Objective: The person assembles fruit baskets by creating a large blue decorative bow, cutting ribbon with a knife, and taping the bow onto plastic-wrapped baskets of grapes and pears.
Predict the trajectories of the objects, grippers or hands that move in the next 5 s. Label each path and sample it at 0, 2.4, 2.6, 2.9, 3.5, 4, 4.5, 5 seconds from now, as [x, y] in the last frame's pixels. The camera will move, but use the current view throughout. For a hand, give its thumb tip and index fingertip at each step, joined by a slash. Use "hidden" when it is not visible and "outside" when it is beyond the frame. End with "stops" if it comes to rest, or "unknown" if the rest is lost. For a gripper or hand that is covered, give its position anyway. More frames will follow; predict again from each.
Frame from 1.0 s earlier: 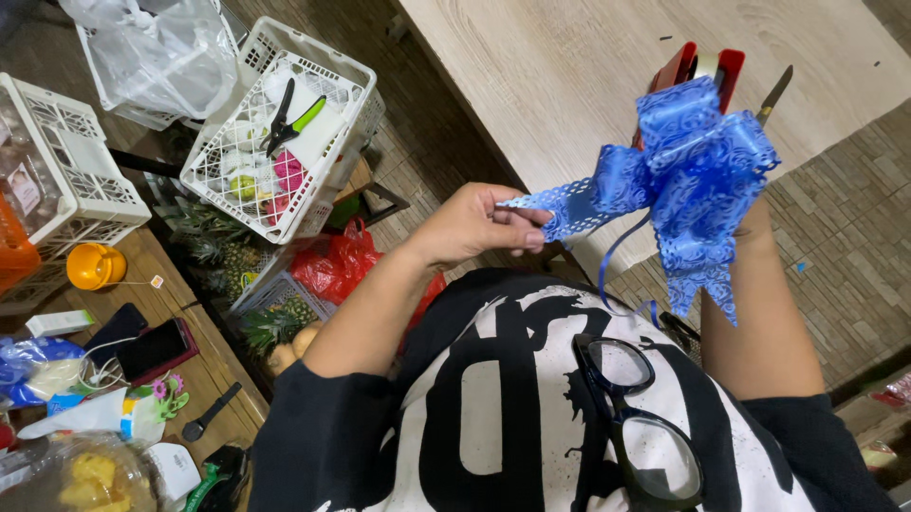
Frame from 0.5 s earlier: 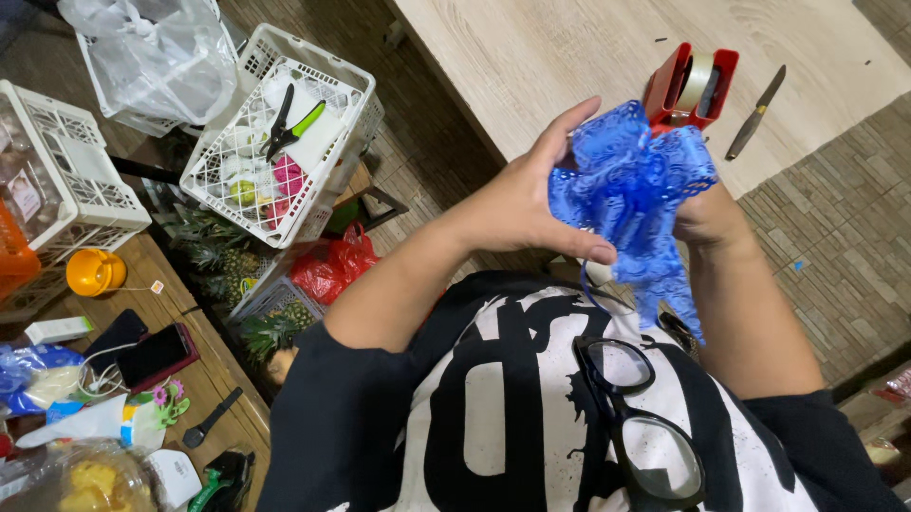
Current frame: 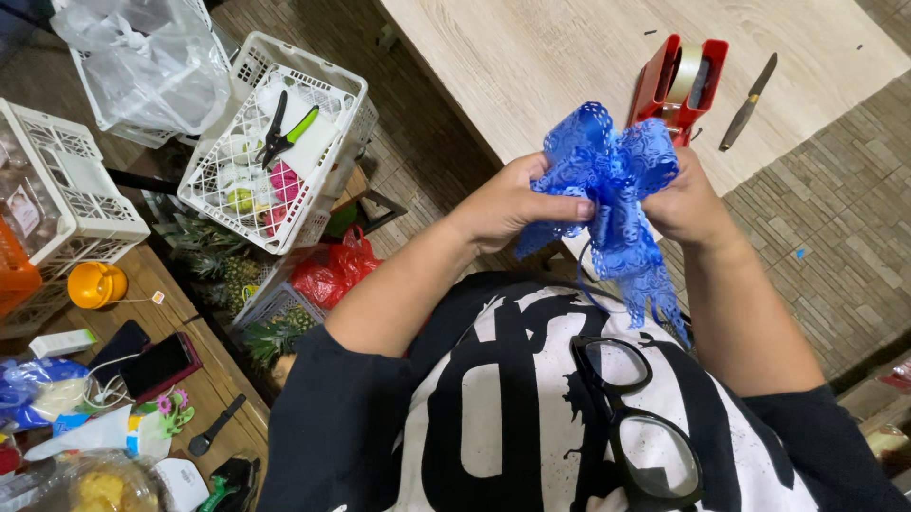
large blue ribbon bow: [609, 178] [795, 36] [789, 33] [787, 30] [785, 31] [765, 33] [773, 33] [754, 44]
right hand: [611, 194]/[614, 184] [719, 43]/[744, 67] [782, 4]/[766, 73] [774, 23]/[755, 75] [758, 45]/[752, 101] [674, 82]/[713, 61] [768, 43]/[738, 106] [735, 69]/[715, 125]

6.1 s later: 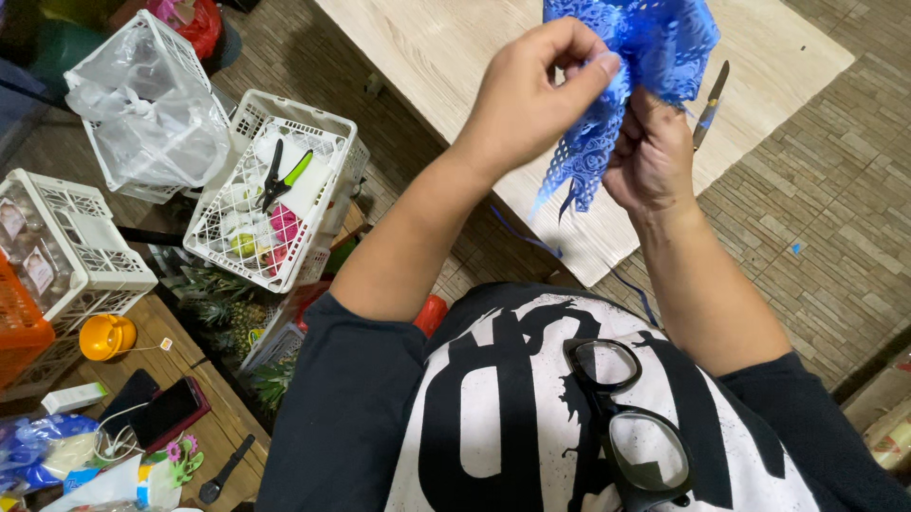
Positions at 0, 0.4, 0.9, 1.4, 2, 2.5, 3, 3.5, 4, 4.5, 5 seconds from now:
large blue ribbon bow: [638, 43] [643, 47] [619, 53] [595, 82] [586, 98] [567, 88] [570, 45] outside outside outside outside
small dark-handled knife: [710, 105] [710, 105] [710, 105] [710, 105] [710, 105] [710, 105] [710, 105] [720, 92] [651, 38] outside outside
left hand: [612, 63]/[594, 74] [623, 72]/[596, 82] [609, 85]/[580, 66] [583, 121]/[564, 10] [573, 137]/[586, 110] [563, 121]/[568, 95] [568, 79]/[583, 41] outside outside outside outside
right hand: [638, 76]/[651, 125] [641, 84]/[646, 119] [629, 82]/[642, 122] [599, 110]/[594, 109] [584, 131]/[583, 100] [589, 141]/[577, 134] [623, 158]/[616, 153] [691, 106]/[721, 100] [642, 55]/[619, 52] [605, 12]/outside [612, 14]/outside

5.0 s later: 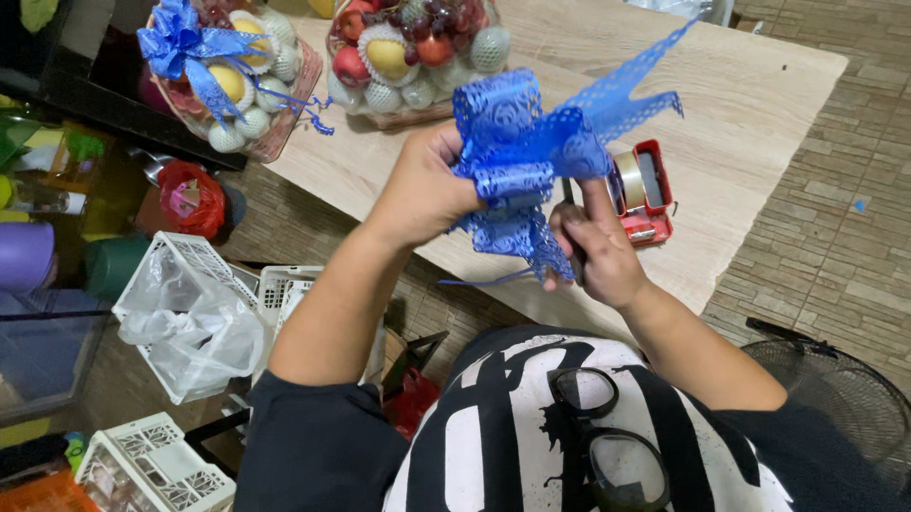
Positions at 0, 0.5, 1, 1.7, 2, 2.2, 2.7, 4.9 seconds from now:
large blue ribbon bow: [515, 159] [534, 154] [521, 162] [503, 137] [487, 112] [468, 82] [462, 44] hidden
small dark-handled knife: [571, 210] [597, 211] [634, 204] [823, 198] outside outside outside [657, 106]
left hand: [538, 183]/[523, 149] [553, 190]/[537, 152] [543, 188]/[527, 156] [530, 178]/[520, 137] [519, 160]/[506, 112] [494, 135]/[481, 76] [492, 96]/[482, 39] outside
right hand: [575, 216]/[566, 156] [596, 234]/[574, 207] [635, 223]/[614, 179] [807, 220]/[829, 164] [893, 235]/outside outside outside [664, 119]/[666, 26]

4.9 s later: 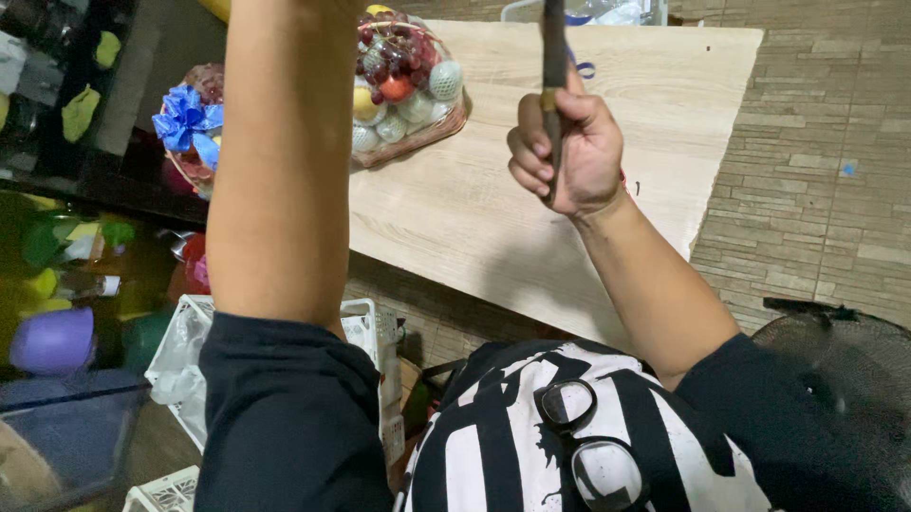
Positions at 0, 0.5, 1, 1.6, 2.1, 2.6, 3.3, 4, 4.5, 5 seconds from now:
large blue ribbon bow: hidden [409, 2] [439, 49] [356, 105] [262, 111] [193, 104] [248, 115] [303, 106] [327, 103] [332, 171]
small dark-handled knife: [552, 92] [587, 85] [601, 80] [667, 101] [784, 123] [895, 143] [722, 137] [638, 131] [617, 147] [617, 147]
right hand: [559, 101]/[546, 30] [600, 86]/[571, 23] [605, 79]/[594, 111] [663, 111]/[682, 60] [783, 130]/[812, 82] [895, 146]/outside [711, 146]/[715, 128] [634, 145]/[639, 119] [569, 67]/[574, 49] [483, 54]/[490, 65]

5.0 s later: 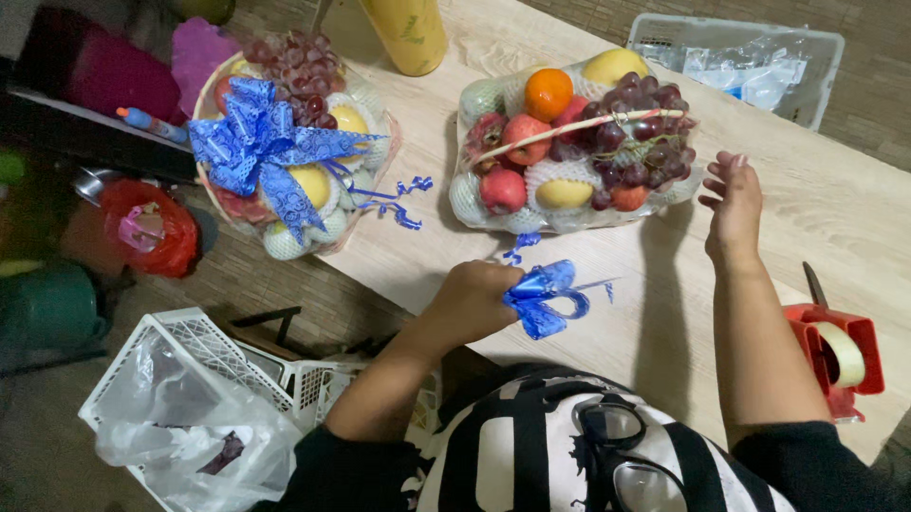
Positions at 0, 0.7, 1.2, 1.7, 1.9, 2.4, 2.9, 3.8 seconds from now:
large blue ribbon bow: [542, 296] [435, 96] [476, 84] [463, 210] [490, 281] [600, 362] [677, 354] [730, 356]
wrapped fruit basket with an orange: [576, 145] [576, 145] [587, 139] [600, 177] [602, 198] [646, 223] [717, 225] [764, 244]
left hand: [505, 310]/[501, 300] [427, 83]/[431, 92] [474, 102]/[475, 82] [466, 232]/[464, 200] [491, 295]/[497, 243] [597, 390]/[600, 319] [668, 377]/[674, 345] [731, 386]/[736, 352]
right hand: [744, 158]/[719, 155] [732, 195]/[701, 221] [659, 222]/[602, 204] [718, 205]/[649, 196] [741, 167]/[669, 181] [772, 108]/[703, 107] [828, 299]/[739, 269] [791, 215]/[798, 218]

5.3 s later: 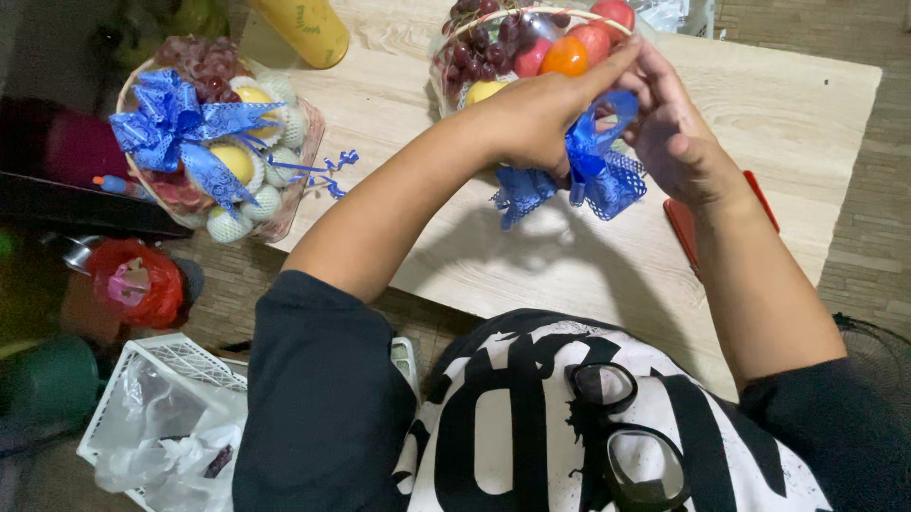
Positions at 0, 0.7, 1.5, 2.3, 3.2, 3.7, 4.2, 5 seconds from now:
large blue ribbon bow: [587, 159] [627, 120] [641, 74] [605, 64] [713, 26] [782, 16] [837, 6] [802, 6]
left hand: [558, 171]/[635, 42] [646, 57]/[646, 5] [607, 149]/[605, 98] [591, 109]/[596, 88] [549, 201]/[564, 183] [482, 263]/[490, 254] [454, 280]/[431, 230] [625, 201]/[636, 187]
right hand: [678, 145]/[630, 38] [645, 120]/[655, 87] [673, 79]/[651, 70] [605, 92]/[627, 70] outside outside outside outside

